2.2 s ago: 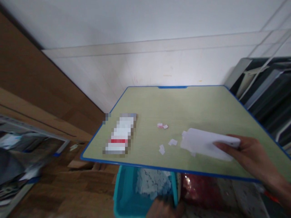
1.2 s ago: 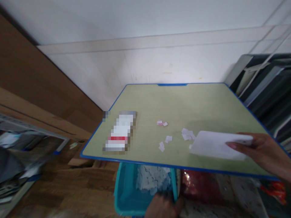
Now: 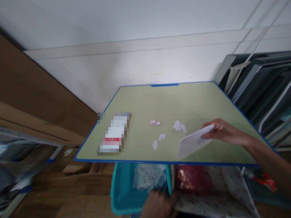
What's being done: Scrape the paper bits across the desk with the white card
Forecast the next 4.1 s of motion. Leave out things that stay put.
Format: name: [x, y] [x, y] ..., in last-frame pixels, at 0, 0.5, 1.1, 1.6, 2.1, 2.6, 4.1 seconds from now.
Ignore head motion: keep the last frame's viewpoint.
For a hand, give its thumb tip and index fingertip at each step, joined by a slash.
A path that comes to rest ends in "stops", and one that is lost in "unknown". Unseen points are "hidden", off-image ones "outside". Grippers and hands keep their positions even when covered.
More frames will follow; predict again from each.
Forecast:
white scraper card: [195, 142] [218, 155] [222, 159] [212, 143] [205, 131] [199, 123] [169, 109]
left hand: [173, 211]/[175, 196] [173, 211]/[175, 197] [174, 211]/[176, 197] [174, 211]/[174, 200] [174, 212]/[175, 203] [174, 213]/[175, 201] [175, 211]/[173, 205]
right hand: [201, 138]/[200, 139] [227, 156]/[225, 157] [231, 161]/[226, 160] unknown

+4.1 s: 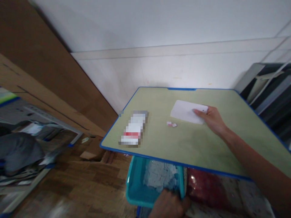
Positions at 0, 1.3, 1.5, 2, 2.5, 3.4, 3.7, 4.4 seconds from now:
white scraper card: [189, 112] [205, 127] [206, 123] [205, 125] [207, 130] [196, 129] [202, 124] [203, 124]
small white paper bit: [175, 125] [187, 136] [187, 132] [176, 142] stops
left hand: [185, 215]/[183, 208] [185, 215]/[186, 202] [185, 216]/[186, 203] stops
right hand: [194, 112]/[192, 113] [211, 125]/[212, 126] [212, 122]/[212, 123] [208, 122]/[209, 123] [209, 126]/[208, 128] [200, 126]/[201, 127] [206, 120]/[207, 121] [205, 121]/[207, 122]

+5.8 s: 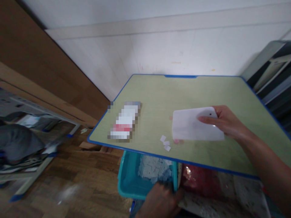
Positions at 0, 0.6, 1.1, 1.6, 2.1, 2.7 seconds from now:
white scraper card: [197, 124] [194, 118] [191, 121] [191, 118] [190, 117] [185, 122]
pink-stained paper bit: [175, 129] [175, 129] [172, 137] hidden hidden hidden
right hand: [198, 120]/[200, 122] [197, 114]/[199, 118] [195, 117]/[198, 122] [194, 115]/[197, 119] [194, 115]/[197, 120] [190, 124]/[183, 125]

